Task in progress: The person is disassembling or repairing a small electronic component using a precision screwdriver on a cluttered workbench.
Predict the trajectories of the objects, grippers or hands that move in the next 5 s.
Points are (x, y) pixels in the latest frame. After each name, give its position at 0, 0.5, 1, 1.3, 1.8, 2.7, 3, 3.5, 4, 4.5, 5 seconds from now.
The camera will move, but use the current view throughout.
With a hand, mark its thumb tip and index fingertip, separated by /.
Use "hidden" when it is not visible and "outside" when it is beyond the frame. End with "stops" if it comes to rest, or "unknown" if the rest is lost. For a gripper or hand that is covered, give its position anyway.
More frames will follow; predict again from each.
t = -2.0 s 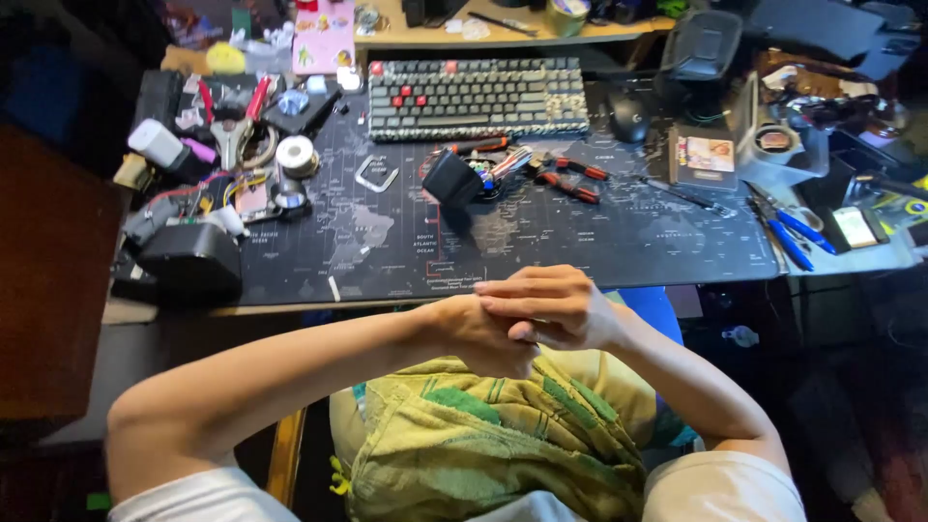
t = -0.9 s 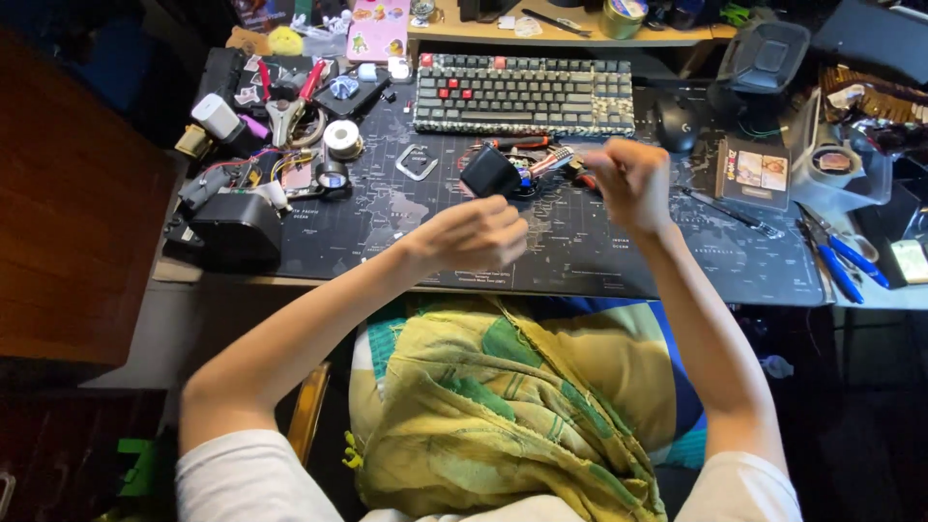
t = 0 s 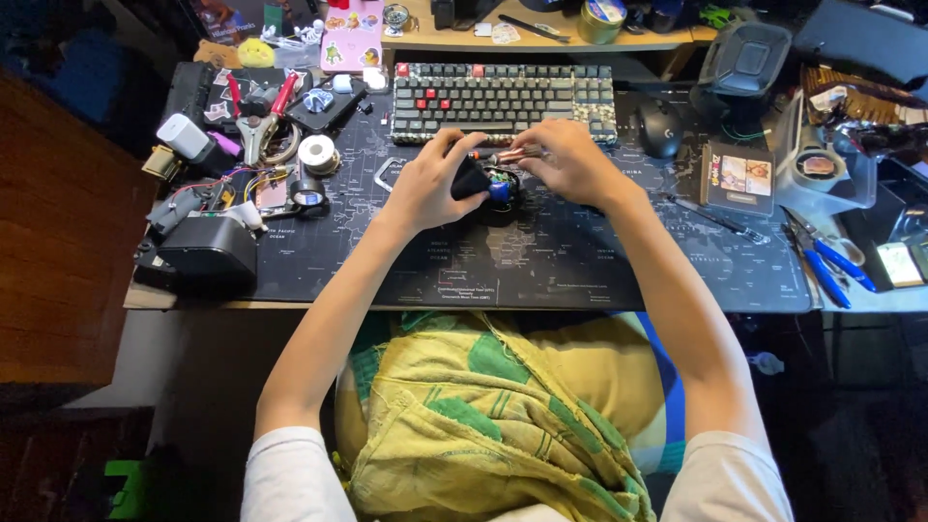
precision screwdriver: (510, 155) (547, 136) (537, 159) (530, 169) (530, 168) (533, 170) (527, 176) (519, 181) stops
left hand: (481, 197)/(486, 135) (495, 203)/(489, 146) (488, 207)/(482, 143) (492, 209)/(485, 143) (490, 204)/(479, 150) (493, 209)/(483, 154) (495, 210)/(480, 157) (492, 208)/(476, 157) (491, 197)/(474, 148) stops
right hand: (518, 162)/(516, 148) (546, 142)/(547, 126) (529, 166)/(529, 154) (523, 178)/(519, 165) (525, 177)/(522, 165) (526, 173)/(522, 163) (520, 180)/(519, 168) (526, 180)/(513, 173) (514, 185)/(518, 173) (521, 181)/(511, 177) (521, 180)/(512, 175)

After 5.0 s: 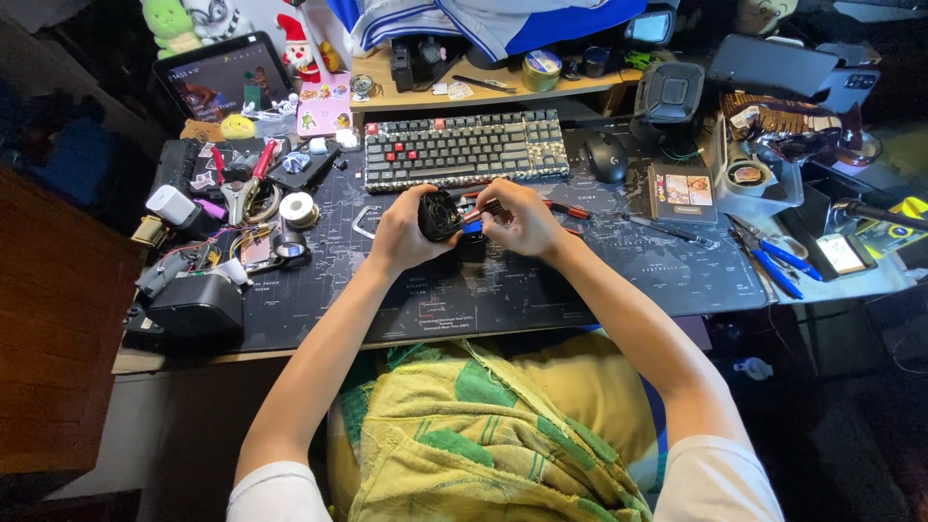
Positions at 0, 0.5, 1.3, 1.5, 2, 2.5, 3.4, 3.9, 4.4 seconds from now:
right hand: (481, 213)/(472, 209) (472, 216)/(469, 209) (478, 211)/(468, 199) (477, 213)/(471, 195) (475, 207)/(464, 188) stops

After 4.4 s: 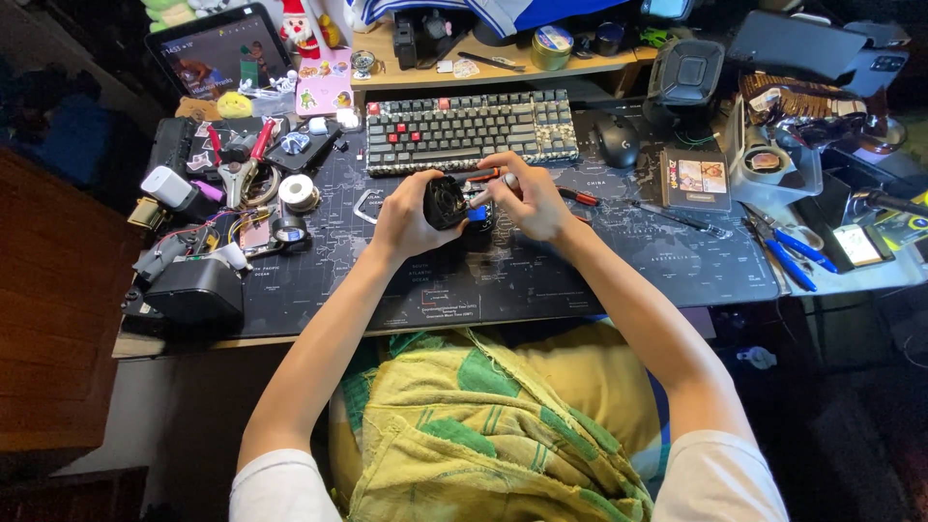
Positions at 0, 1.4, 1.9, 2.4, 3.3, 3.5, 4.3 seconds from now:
precision screwdriver: (492, 190) (505, 174) (522, 160) (500, 186) hidden hidden hidden
right hand: (492, 186)/(477, 169) (492, 180)/(489, 164) (509, 158)/(522, 169) (491, 194)/(498, 181) (460, 212)/(441, 168) (461, 211)/(440, 165) (457, 221)/(437, 137)

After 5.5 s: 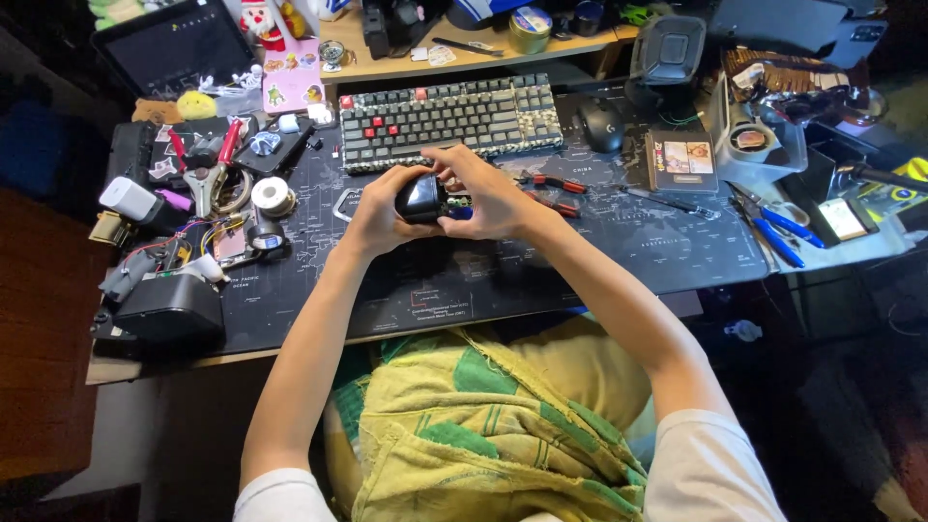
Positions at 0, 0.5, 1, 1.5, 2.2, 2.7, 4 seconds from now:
right hand: (442, 223)/(422, 151) (440, 217)/(426, 166) (442, 219)/(429, 169) (443, 212)/(428, 168) (435, 232)/(420, 177) (441, 216)/(431, 169) (443, 219)/(433, 171)

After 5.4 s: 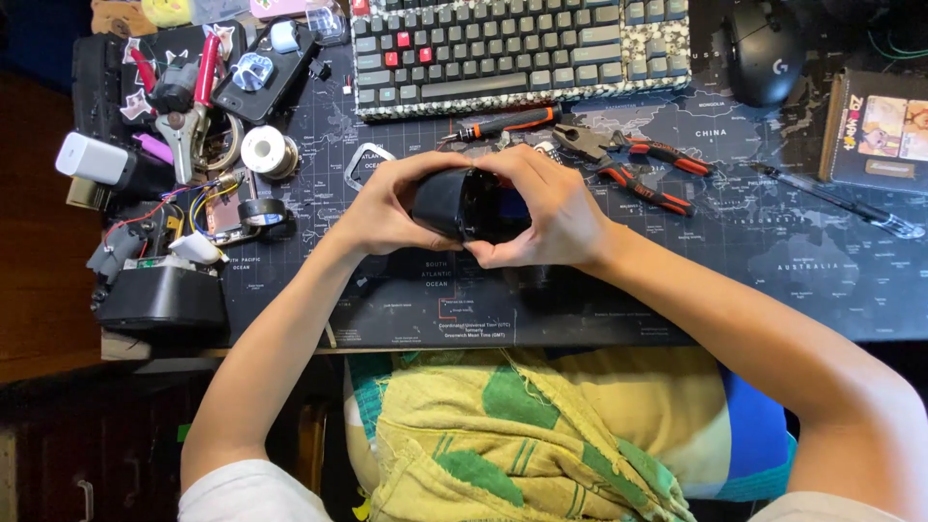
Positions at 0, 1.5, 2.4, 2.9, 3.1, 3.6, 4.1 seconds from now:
black inner speaker plate: (474, 204) (487, 216) stops
right hand: (466, 240)/(471, 162) (471, 259)/(464, 181) (475, 254)/(485, 182) (471, 256)/(491, 187) (472, 254)/(493, 187) (484, 257)/(485, 183) (491, 244)/(478, 170)

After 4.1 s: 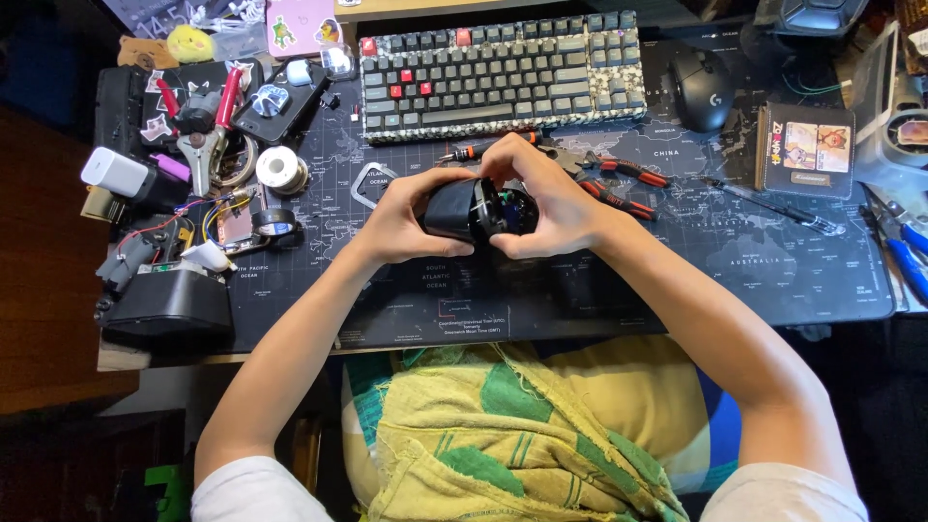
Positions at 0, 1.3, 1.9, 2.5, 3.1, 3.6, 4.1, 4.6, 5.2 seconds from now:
black inner speaker plate: (486, 210) (487, 197) (490, 196) (495, 184) (490, 207) (490, 212) (492, 213) (483, 226) (478, 233)
left hand: (475, 254)/(477, 174) (461, 227)/(464, 167) (453, 220)/(462, 165) (454, 220)/(454, 161) (457, 258)/(475, 178) (448, 265)/(471, 188) (447, 266)/(471, 175) (432, 235)/(467, 178) (438, 203)/(456, 149)
right hand: (489, 238)/(478, 172) (500, 205)/(485, 156) (517, 193)/(487, 153) (494, 193)/(494, 145) (487, 231)/(482, 157) (496, 239)/(482, 166) (495, 227)/(482, 164) (485, 236)/(470, 176) (475, 250)/(460, 185)

